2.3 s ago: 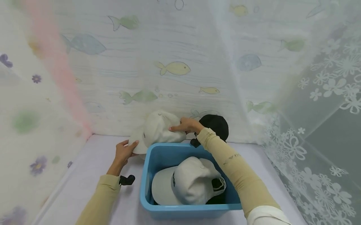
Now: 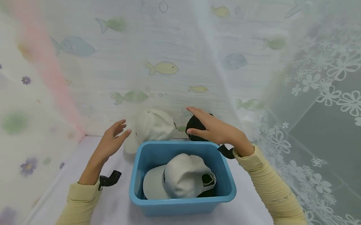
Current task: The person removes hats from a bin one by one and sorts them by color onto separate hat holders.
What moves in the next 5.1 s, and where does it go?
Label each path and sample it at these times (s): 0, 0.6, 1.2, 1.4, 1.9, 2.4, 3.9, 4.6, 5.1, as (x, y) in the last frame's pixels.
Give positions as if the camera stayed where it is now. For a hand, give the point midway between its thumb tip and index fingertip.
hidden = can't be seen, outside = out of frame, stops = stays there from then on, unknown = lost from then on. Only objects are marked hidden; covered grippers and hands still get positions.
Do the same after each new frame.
left hand: (127, 126) (161, 128) (186, 148) (190, 153) (191, 160) (189, 164) (185, 162) (183, 160) (181, 162)
right hand: (186, 119) (199, 146) (215, 178) (217, 181) stops

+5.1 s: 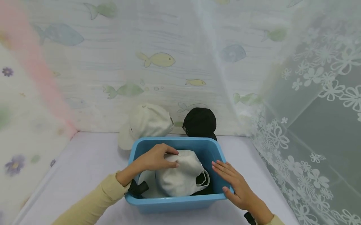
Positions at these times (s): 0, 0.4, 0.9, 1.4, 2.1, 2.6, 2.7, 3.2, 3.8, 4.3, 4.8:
white cap with black lettering: (175, 174) (175, 174) (174, 170) (172, 167) (171, 163) (170, 159) (168, 156) (157, 117) (147, 110) (148, 112) (148, 119)
left hand: (177, 158) (177, 159) (176, 152) (177, 148) (176, 143) (173, 138) (171, 134) (151, 94) (142, 86) (147, 94) (142, 104)

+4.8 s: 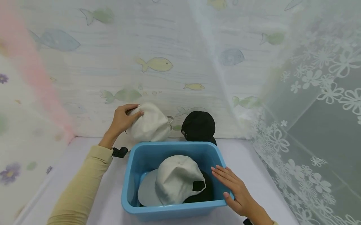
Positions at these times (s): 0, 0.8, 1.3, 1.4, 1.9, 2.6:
left hand: (141, 109) (128, 111) (107, 139) (110, 143) (112, 147) (109, 142)
right hand: (217, 181) (215, 181) (194, 153) (185, 139) (161, 113) (159, 113)

